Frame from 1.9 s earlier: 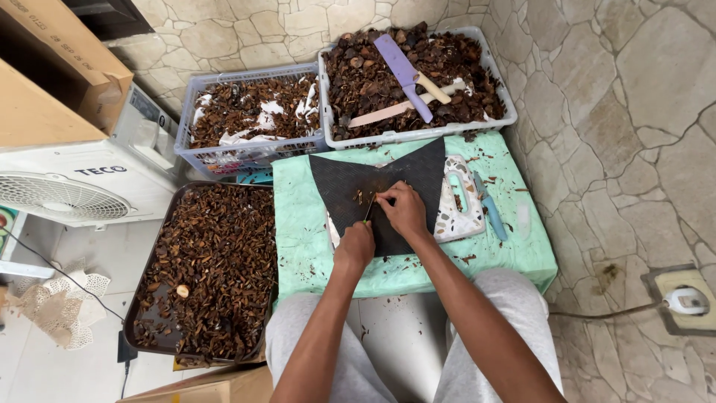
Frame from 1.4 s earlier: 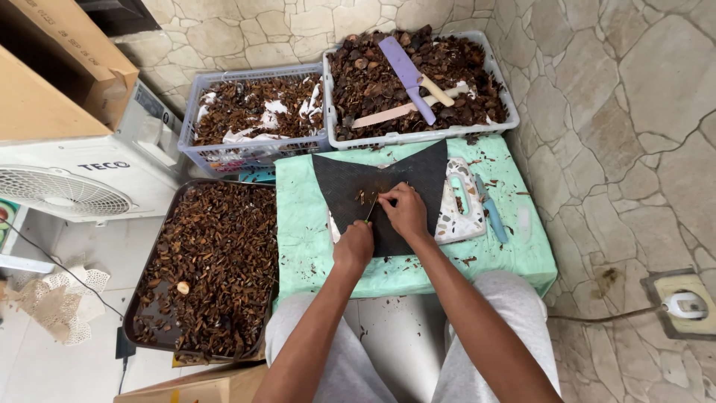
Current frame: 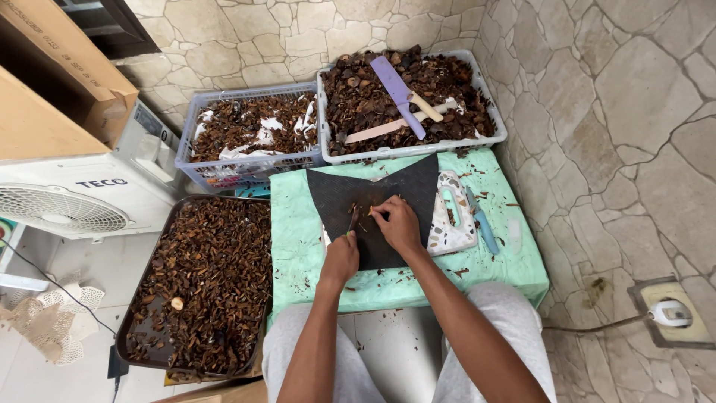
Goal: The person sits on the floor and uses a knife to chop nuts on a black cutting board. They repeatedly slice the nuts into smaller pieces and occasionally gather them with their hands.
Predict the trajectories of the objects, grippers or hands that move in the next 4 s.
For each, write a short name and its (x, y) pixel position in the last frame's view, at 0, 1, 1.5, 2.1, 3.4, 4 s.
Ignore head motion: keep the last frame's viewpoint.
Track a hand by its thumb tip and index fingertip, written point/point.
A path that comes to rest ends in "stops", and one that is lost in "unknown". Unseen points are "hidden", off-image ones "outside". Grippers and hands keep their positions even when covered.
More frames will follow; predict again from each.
small knife with green handle: (354, 222) (332, 195) (331, 192) (338, 194) (358, 214) (363, 219)
left hand: (353, 230)/(354, 247) (330, 208)/(345, 226) (330, 205)/(347, 224) (335, 206)/(349, 228) (356, 225)/(359, 246) (361, 230)/(362, 247)
right hand: (373, 212)/(374, 209) (360, 229)/(363, 229) (360, 207)/(356, 207) (390, 208)/(378, 198) (368, 210)/(372, 205) (372, 210)/(373, 205)

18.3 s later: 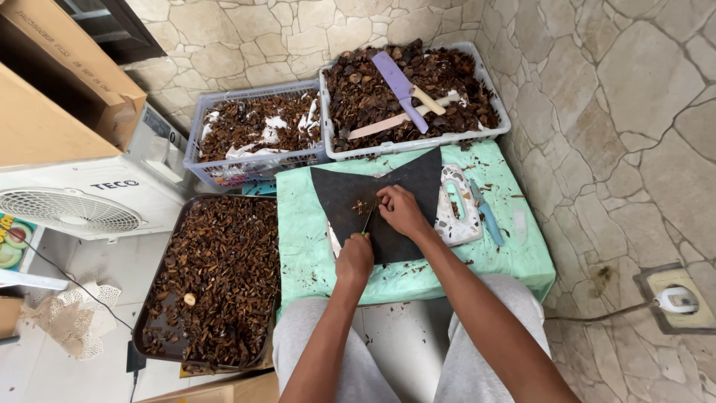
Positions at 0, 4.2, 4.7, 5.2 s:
small knife with green handle: (367, 222) (356, 209) (351, 204) (355, 195)
left hand: (367, 236)/(357, 245) (353, 221)/(358, 242) (350, 218)/(354, 236) (352, 207)/(359, 228)

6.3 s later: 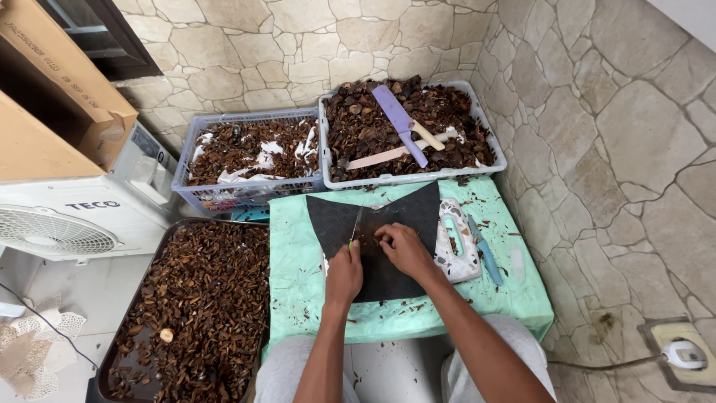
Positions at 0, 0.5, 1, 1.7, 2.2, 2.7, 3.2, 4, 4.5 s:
small knife with green handle: (355, 229) (357, 239) (361, 249) stops
left hand: (352, 242)/(357, 262) (356, 250)/(355, 269) (361, 261)/(358, 278) stops

